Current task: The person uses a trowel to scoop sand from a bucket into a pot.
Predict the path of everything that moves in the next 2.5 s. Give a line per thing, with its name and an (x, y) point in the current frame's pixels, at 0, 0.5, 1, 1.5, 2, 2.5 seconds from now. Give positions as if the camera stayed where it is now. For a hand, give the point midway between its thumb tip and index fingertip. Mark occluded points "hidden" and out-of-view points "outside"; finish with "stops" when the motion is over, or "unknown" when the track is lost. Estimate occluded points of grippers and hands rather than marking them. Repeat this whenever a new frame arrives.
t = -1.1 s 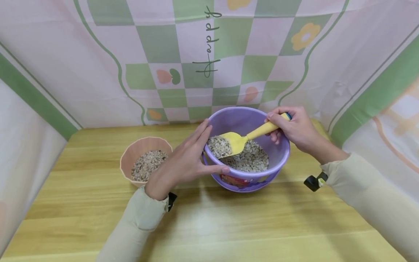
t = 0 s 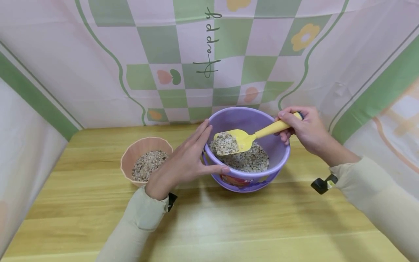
yellow plastic trowel: (255, 135) (260, 134) (259, 131) (254, 128) (247, 125) (232, 124)
right hand: (284, 118) (289, 115) (291, 112) (287, 107) (281, 102) (263, 100)

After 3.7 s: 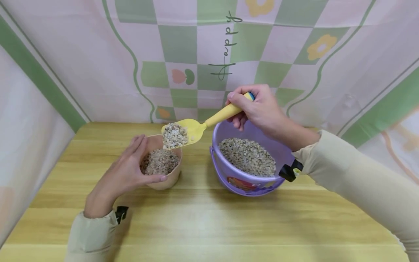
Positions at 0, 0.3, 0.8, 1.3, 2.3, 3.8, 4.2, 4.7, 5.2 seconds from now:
yellow plastic trowel: (206, 124) (198, 126) (195, 128) (191, 124) (197, 119) (264, 133) (259, 141) (260, 144) (260, 146)
right hand: (235, 102) (226, 104) (219, 108) (213, 105) (220, 105) (293, 120) (284, 129) (285, 129) (290, 127)

